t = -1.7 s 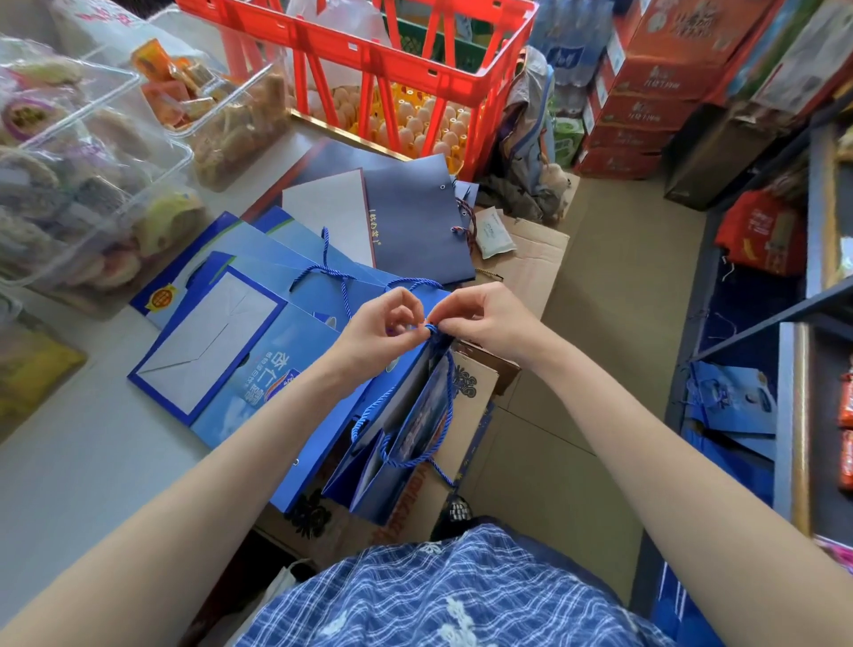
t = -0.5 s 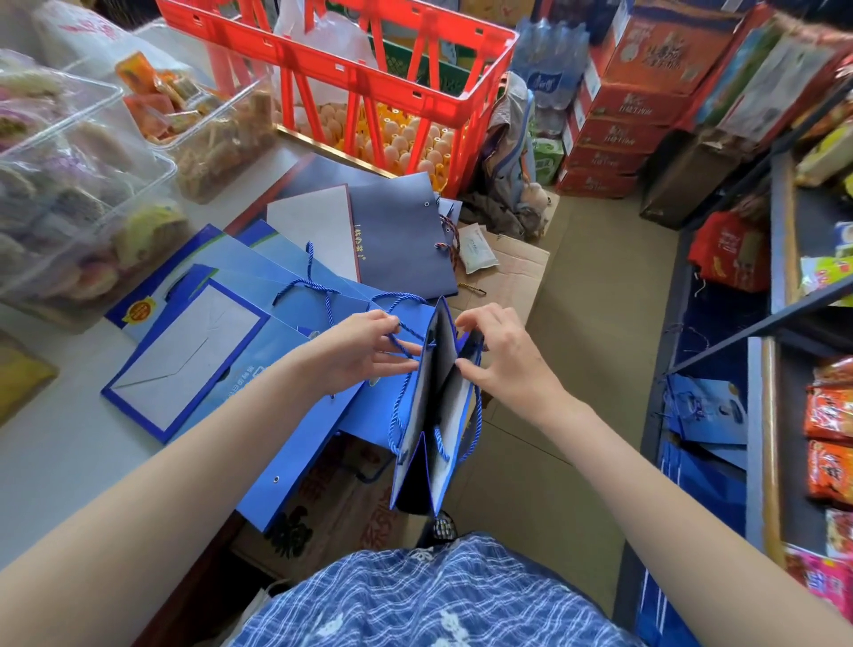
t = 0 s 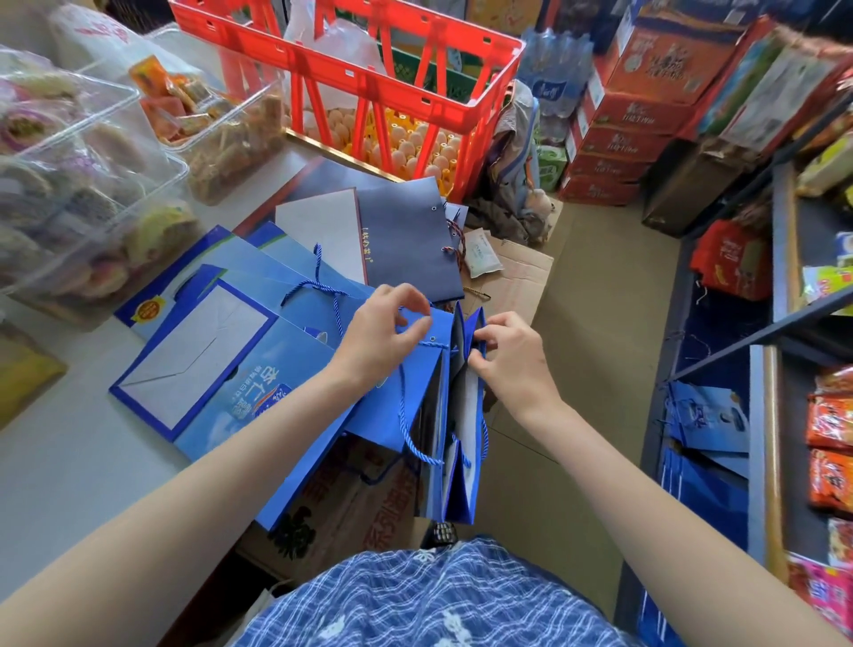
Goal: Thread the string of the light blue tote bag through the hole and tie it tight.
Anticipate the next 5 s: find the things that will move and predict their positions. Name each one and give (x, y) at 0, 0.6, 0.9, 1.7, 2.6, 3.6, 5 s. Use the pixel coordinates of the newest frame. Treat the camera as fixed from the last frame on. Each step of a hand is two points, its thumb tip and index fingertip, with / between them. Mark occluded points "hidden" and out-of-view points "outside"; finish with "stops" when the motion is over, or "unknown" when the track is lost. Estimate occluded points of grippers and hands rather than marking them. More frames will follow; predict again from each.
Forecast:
light blue paper tote bag with rope handles: (450, 420) (443, 418) (421, 425) (399, 455) (391, 440) (383, 439) (384, 442)
left hand: (427, 314)/(429, 311) (427, 386)/(414, 343) (401, 421)/(386, 427) (363, 388)/(373, 393) (345, 380)/(357, 384) (362, 353)/(359, 377) (361, 364)/(350, 353)
right hand: (470, 345)/(471, 329) (463, 336)/(463, 336) (458, 349)/(458, 345) (388, 408)/(376, 407) (359, 393)/(364, 384) (355, 372)/(364, 370) (370, 364)/(363, 362)

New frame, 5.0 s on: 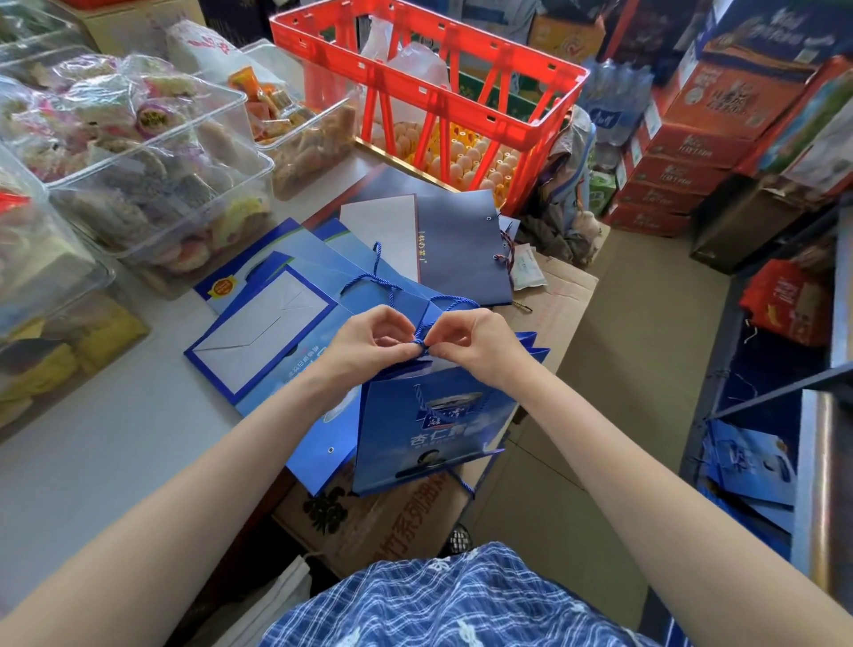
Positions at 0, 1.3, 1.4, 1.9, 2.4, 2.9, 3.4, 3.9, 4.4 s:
left hand: (424, 346)/(415, 334) (415, 338)/(409, 362) (428, 355)/(417, 375) (406, 323)/(405, 334) (369, 300)/(373, 307) (383, 294)/(386, 300) (437, 335)/(433, 356) (434, 340)/(426, 350) (434, 325)/(432, 324)
right hand: (431, 347)/(424, 345) (427, 346)/(436, 326) (424, 342)/(432, 319) (449, 320)/(452, 312) (447, 372)/(444, 379) (463, 399)/(468, 411) (455, 326)/(452, 329) (431, 348)/(427, 341) (443, 327)/(445, 327)

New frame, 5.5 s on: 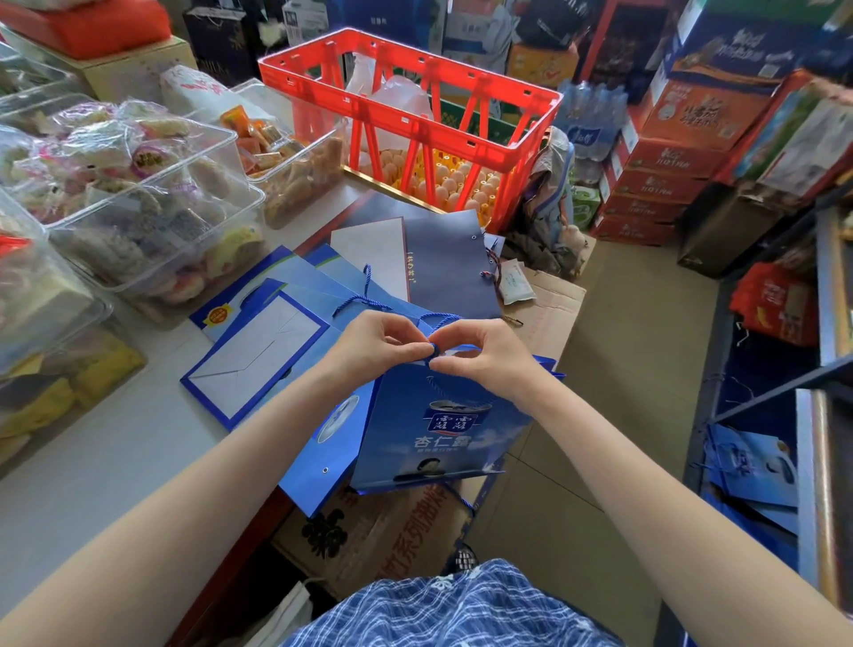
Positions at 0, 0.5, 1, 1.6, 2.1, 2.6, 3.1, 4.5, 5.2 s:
light blue paper tote bag with rope handles: (443, 424) (444, 417) (457, 425) (462, 433) (470, 469) (507, 484) (488, 519) (468, 534) (527, 505)
left hand: (433, 346)/(433, 349) (425, 354)/(406, 359) (442, 350)/(427, 355) (435, 371)/(440, 378) (434, 376)/(437, 380) (480, 422)/(473, 433) (464, 445)/(458, 465) (482, 532)/(443, 472) (495, 462)/(504, 380)
right hand: (428, 358)/(423, 345) (436, 340)/(441, 326) (443, 339)/(451, 324) (493, 331)/(478, 332) (481, 389)/(497, 398) (482, 406)/(469, 411) (486, 423)/(490, 422) (506, 546)/(493, 477) (579, 466)/(564, 448)

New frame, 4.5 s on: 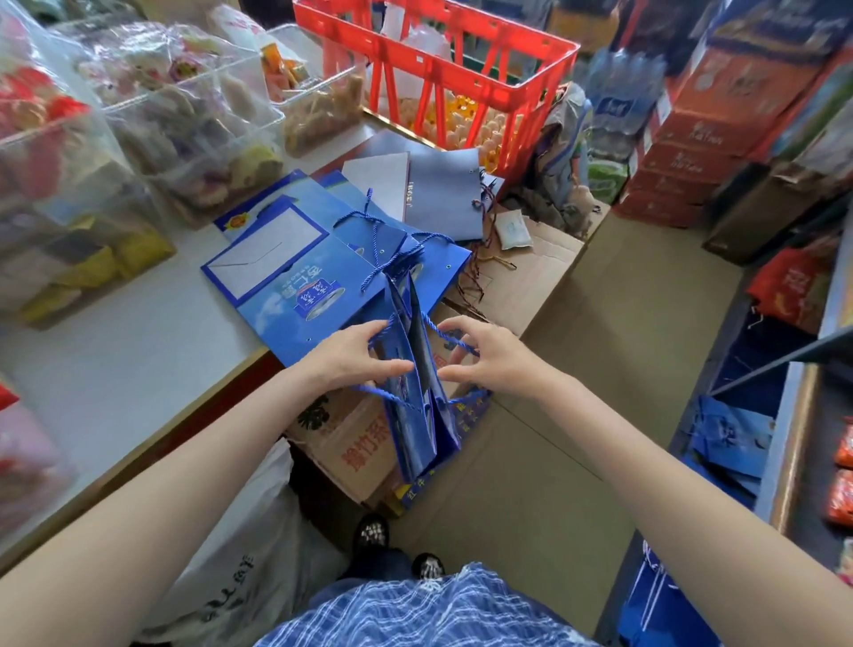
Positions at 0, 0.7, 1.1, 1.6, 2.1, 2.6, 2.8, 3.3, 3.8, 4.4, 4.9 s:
light blue paper tote bag with rope handles: (416, 387) (456, 338) (476, 410) (404, 213) (266, 286) (205, 309) (131, 323) (136, 334) (159, 334) stops
left hand: (416, 360)/(397, 327) (419, 278)/(430, 210) (441, 310)/(447, 304) (290, 142)/(291, 123) (248, 343)/(237, 356) (234, 396)/(170, 396) (176, 408)/(99, 426) (184, 387)/(131, 369) (315, 344)/(297, 314) (309, 341)/(317, 321) (329, 365)/(319, 331)
right hand: (434, 370)/(434, 326) (484, 285)/(466, 257) (515, 276)/(513, 250) (459, 133)/(472, 105) (334, 314)/(346, 301) (273, 374)/(306, 302) (217, 371)/(241, 308) (252, 349)/(264, 318) (373, 282)/(373, 271) (371, 243)/(373, 239) (365, 282)/(364, 280)

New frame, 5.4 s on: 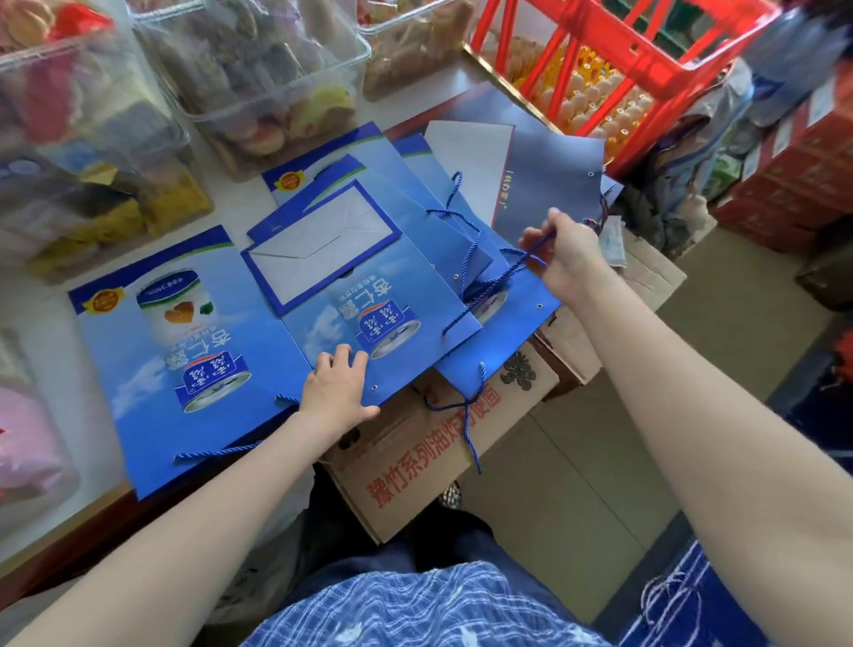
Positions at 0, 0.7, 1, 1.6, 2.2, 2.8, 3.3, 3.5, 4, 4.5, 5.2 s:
light blue paper tote bag with rope handles: (357, 291) (400, 326) (394, 303) (393, 315) (416, 284) (462, 263) (457, 260) (456, 248) (430, 238) (444, 236) (453, 389)
left hand: (380, 403)/(360, 358) (377, 356)/(388, 344) (346, 308)/(339, 319) (377, 323)/(362, 333) (385, 313)/(389, 292) (441, 284)/(440, 270) (429, 274)/(432, 254) (424, 261)/(426, 246) (395, 232)/(398, 222) (405, 237)/(406, 233) (423, 227)/(420, 238)
right hand: (547, 216)/(545, 226) (461, 331)/(450, 336) (400, 300)/(393, 302) (390, 322)/(385, 326) (407, 318)/(404, 289) (450, 290)/(444, 287) (432, 284)/(428, 283) (441, 282)/(433, 292) (481, 280)/(481, 270) (498, 254)/(559, 225) (528, 185)/(520, 174)

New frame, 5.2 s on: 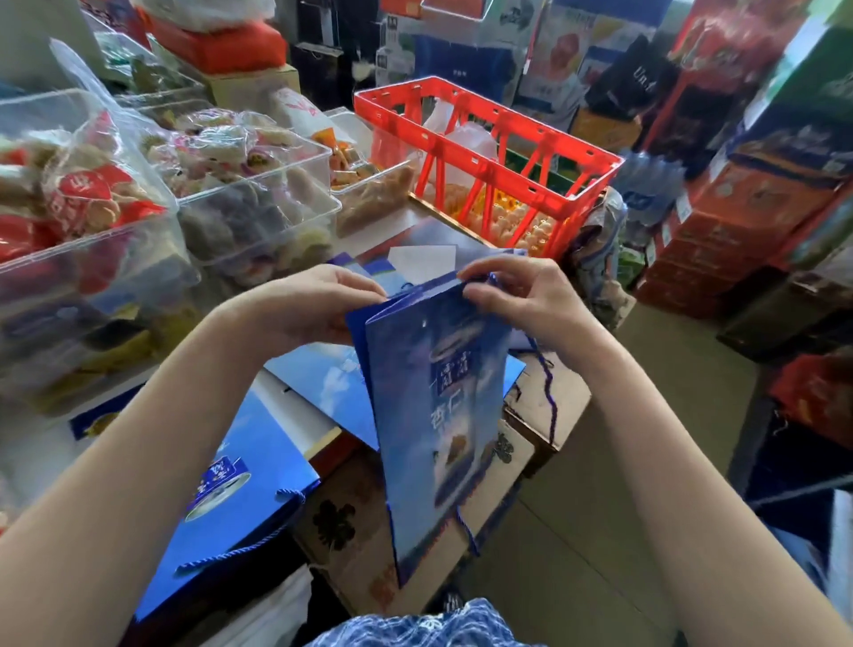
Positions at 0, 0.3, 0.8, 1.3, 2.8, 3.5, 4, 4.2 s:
light blue paper tote bag with rope handles: (437, 407) (425, 431) (435, 441) (441, 449) (433, 453) (433, 445) (431, 443) (427, 439)
left hand: (402, 319)/(401, 326) (402, 362)/(404, 360) (415, 388)/(406, 383) (406, 373)/(402, 368) (405, 353)/(402, 360) (417, 383)/(416, 386) (408, 411)/(398, 400) (404, 414)/(395, 404)
right hand: (466, 286)/(460, 280) (432, 356)/(447, 357) (445, 373)/(455, 372) (509, 234)/(483, 229) (416, 371)/(423, 372) (417, 394)/(437, 376) (419, 413)/(429, 405) (431, 372)/(433, 372)

